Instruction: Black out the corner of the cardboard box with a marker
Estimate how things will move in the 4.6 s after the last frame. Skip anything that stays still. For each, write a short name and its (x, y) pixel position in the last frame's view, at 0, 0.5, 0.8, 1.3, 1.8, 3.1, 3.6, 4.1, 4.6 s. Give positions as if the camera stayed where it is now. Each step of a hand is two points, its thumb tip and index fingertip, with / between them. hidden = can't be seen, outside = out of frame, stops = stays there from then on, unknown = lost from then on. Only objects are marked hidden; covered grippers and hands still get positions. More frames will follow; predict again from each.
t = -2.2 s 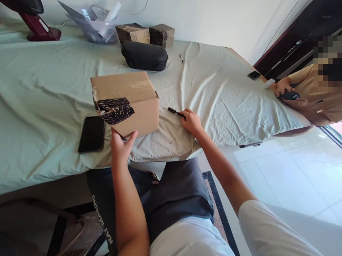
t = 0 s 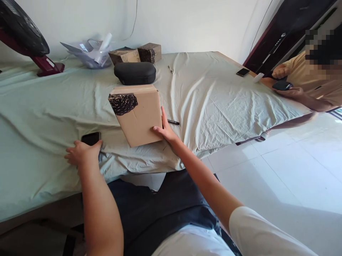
cardboard box with a blackened corner: (137, 114) (137, 115) (138, 115) (138, 115) (138, 116) (136, 113) (142, 121) (145, 124) (143, 114)
black smartphone: (91, 143) (95, 138) (96, 125) (100, 125) (100, 128) (90, 150) stops
left hand: (108, 138)/(87, 143) (106, 132)/(94, 132) (110, 123)/(82, 103) (119, 124)/(84, 102) (118, 126)/(83, 106) (122, 133)/(129, 135) (112, 136)/(121, 136) (115, 133)/(125, 128) (112, 128)/(118, 126)
right hand: (152, 128)/(162, 106) (152, 126)/(158, 107) (152, 127)/(157, 106) (151, 128)/(154, 107) (151, 127)/(152, 109) (161, 115)/(151, 106) unknown

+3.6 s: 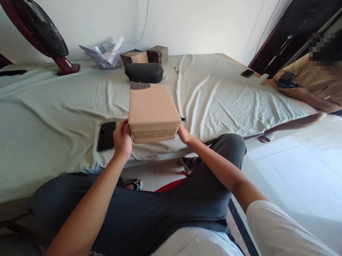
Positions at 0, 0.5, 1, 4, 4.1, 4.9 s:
cardboard box with a blackened corner: (153, 112) (155, 115) (154, 106) (166, 119) (162, 116) (148, 113)
left hand: (128, 122)/(133, 126) (130, 120)/(136, 118) (127, 116)/(131, 116) (156, 145)/(146, 110) (152, 137)/(137, 107) (145, 131)/(131, 105)

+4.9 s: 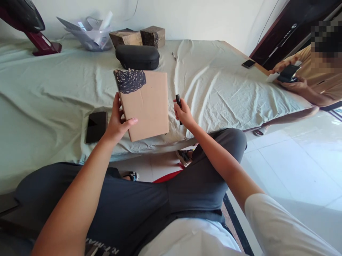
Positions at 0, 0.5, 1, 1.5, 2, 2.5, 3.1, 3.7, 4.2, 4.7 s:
cardboard box with a blackened corner: (143, 103) (148, 106) (146, 106) (148, 105) (149, 100) (150, 101) (149, 100) (135, 99) (131, 99) (132, 99)
black marker pen: (180, 110) (178, 108) (184, 111) (188, 99) (203, 108) (199, 103) (204, 95) (202, 94) (187, 120) (182, 114)
black marker cap: (178, 100) (174, 105) (180, 109) (178, 111) (178, 111) (178, 111) (178, 111) (178, 111) (178, 111) (176, 108)
left hand: (140, 122)/(123, 93) (140, 124)/(121, 94) (140, 124)/(123, 93) (142, 125)/(120, 93) (153, 133)/(141, 99) (154, 134)/(144, 101) (154, 134)/(141, 101) (137, 129)/(105, 90) (135, 127)/(114, 98) (133, 129)/(115, 97)
right hand: (173, 101)/(173, 103) (171, 106)/(174, 101) (186, 116)/(177, 100) (180, 100)/(181, 96) (177, 106)/(177, 104) (169, 101)/(169, 103) (177, 100)/(179, 107) (198, 95)/(194, 94) (185, 121)/(184, 118) (181, 115)/(180, 111)

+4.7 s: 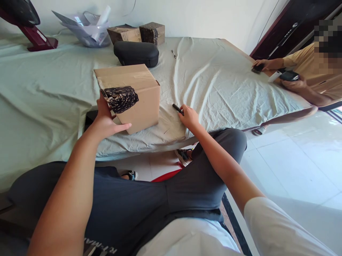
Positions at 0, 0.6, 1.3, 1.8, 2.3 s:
cardboard box with a blackened corner: (130, 96) (131, 96) (139, 98) stops
black smartphone: (90, 119) (90, 119) (96, 123) (95, 124) (76, 106)
left hand: (131, 127)/(112, 95) (131, 127)/(110, 92) (116, 124)/(95, 120) (113, 117)/(88, 115) (89, 104)/(64, 93)
right hand: (180, 113)/(179, 110) (173, 107)/(177, 104) (153, 130)/(164, 100) stops

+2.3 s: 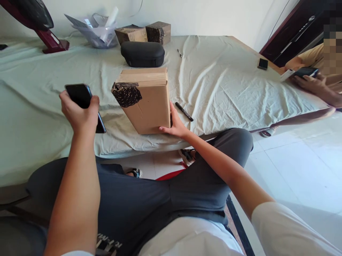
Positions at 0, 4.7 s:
cardboard box with a blackened corner: (144, 99) (167, 106)
black smartphone: (85, 105) (97, 123)
left hand: (98, 104)/(75, 93) (149, 130)/(148, 105)
right hand: (158, 130)/(169, 101) (177, 133)/(182, 90)

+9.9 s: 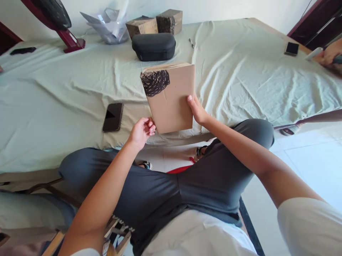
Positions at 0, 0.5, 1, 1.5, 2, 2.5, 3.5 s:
cardboard box with a blackened corner: (169, 97) (170, 102) (172, 101) (172, 102) (175, 119) (163, 102) (182, 90)
left hand: (149, 119)/(149, 126) (143, 114)/(148, 121) (152, 124)/(149, 110) (157, 127)/(145, 100) unknown
right hand: (188, 96)/(179, 80) (195, 104)/(179, 90) unknown

